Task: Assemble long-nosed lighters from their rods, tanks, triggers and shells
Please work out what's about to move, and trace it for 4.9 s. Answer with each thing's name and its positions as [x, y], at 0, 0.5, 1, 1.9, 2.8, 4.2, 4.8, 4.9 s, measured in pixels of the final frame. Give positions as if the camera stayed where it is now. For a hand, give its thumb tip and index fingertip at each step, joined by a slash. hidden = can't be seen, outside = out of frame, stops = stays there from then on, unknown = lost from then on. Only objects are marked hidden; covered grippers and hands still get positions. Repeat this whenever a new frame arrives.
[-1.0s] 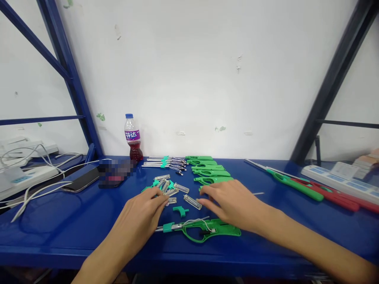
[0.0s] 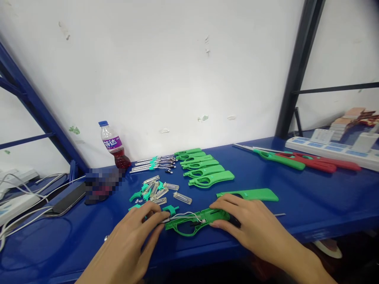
green lighter shell, open bottom half: [198, 220] [196, 215] [197, 217] [198, 216] [217, 210] stops
green lighter shell, cover half: [250, 195] [250, 195] [250, 195] [250, 195] [253, 193] [253, 189] stops
metal lighter rod with teal collar and wires: [164, 221] [143, 210] [144, 163] [154, 159] stops
small screwdriver: [277, 215] [277, 214] [277, 215] [277, 214] hidden [342, 210] [344, 210] [336, 210]
left hand: [161, 223]/[171, 215] [154, 213]/[165, 205] [146, 165]/[149, 162] [160, 173]/[158, 170] [160, 173]/[159, 170] [161, 173]/[158, 172] [161, 171]/[158, 168] [162, 169]/[159, 166]
right hand: [213, 220]/[210, 211] [213, 219]/[208, 208] [214, 220]/[210, 210] [214, 220]/[210, 210] [255, 199]/[247, 190] [260, 191]/[255, 186] [262, 189]/[257, 184] [262, 189]/[257, 182]

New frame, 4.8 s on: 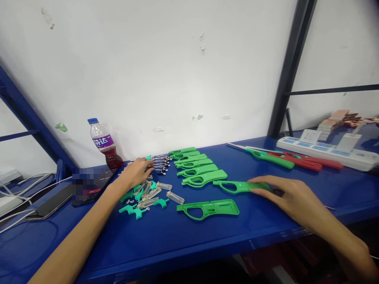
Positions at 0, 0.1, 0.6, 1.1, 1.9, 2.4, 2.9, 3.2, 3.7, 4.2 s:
green lighter shell, open bottom half: [209, 209] [209, 209] [207, 212] [208, 212] [227, 200] [214, 191] stops
green lighter shell, cover half: [244, 187] [244, 185] [208, 207] [209, 207] [227, 195] [214, 186] stops
assembled green long-nosed lighter: [267, 157] [267, 157] [267, 157] [267, 157] [267, 157] [267, 157] [264, 157] [264, 157] [259, 159] [252, 162]
small screwdriver: [327, 207] [320, 208] [282, 209] [284, 210] hidden hidden [322, 172] [327, 176] [320, 175] [311, 178]
right hand: [253, 188]/[249, 183] [253, 188]/[249, 181] [221, 210]/[216, 203] [223, 210]/[220, 205] [238, 197]/[235, 191] [229, 180]/[227, 178] [261, 160]/[266, 158] [264, 159]/[272, 161] [260, 161]/[267, 160] [253, 162]/[262, 166]

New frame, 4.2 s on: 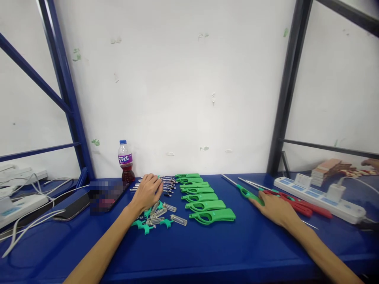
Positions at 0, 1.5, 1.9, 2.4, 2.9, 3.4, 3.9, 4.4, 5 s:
assembled green long-nosed lighter: [251, 196] [240, 195] [242, 194] [243, 197] [200, 279] [197, 265] [197, 265] [193, 269] [192, 264]
small screwdriver: [304, 222] hidden hidden hidden [266, 248] [263, 249] [267, 253] [257, 257] [227, 241]
left hand: [165, 186]/[162, 186] [145, 187]/[143, 180] [146, 188]/[144, 181] [149, 185]/[147, 178] outside [190, 272]/[194, 250] [181, 258]/[191, 239] [188, 265]/[191, 241] [186, 264]/[189, 239]
right hand: [252, 197]/[260, 203] [244, 201]/[240, 188] [246, 198]/[245, 188] [247, 201]/[245, 191] [214, 267]/[209, 243] [208, 261]/[209, 246] [210, 245]/[213, 248] [251, 206]/[253, 241] [220, 195]/[224, 219]

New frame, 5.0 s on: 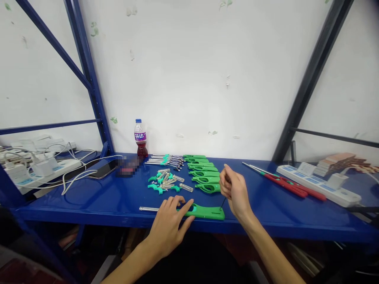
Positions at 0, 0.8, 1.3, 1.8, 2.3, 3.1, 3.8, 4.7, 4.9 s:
small screwdriver: [226, 197] [223, 193] [223, 189] [223, 188] [222, 187] [221, 187] [223, 185] [227, 191] [227, 191]
right hand: [224, 164]/[225, 184] [226, 176]/[222, 183] [222, 179]/[224, 176] [225, 177]/[224, 171] [226, 178]/[223, 169] [221, 180]/[221, 166] [218, 181]/[222, 169] [222, 185]/[228, 180] [225, 185]/[229, 177]

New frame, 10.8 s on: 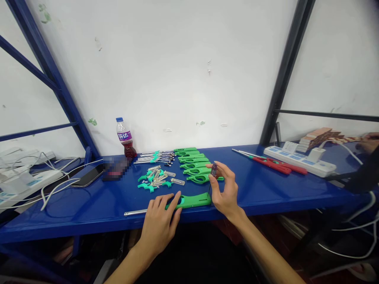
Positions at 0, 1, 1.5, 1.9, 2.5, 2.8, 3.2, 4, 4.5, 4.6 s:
right hand: [211, 177]/[216, 163] [208, 178]/[212, 163] [212, 180]/[211, 166] [209, 179]/[210, 169] [209, 177]/[212, 167] [210, 178]/[212, 165] [210, 180]/[209, 166] stops

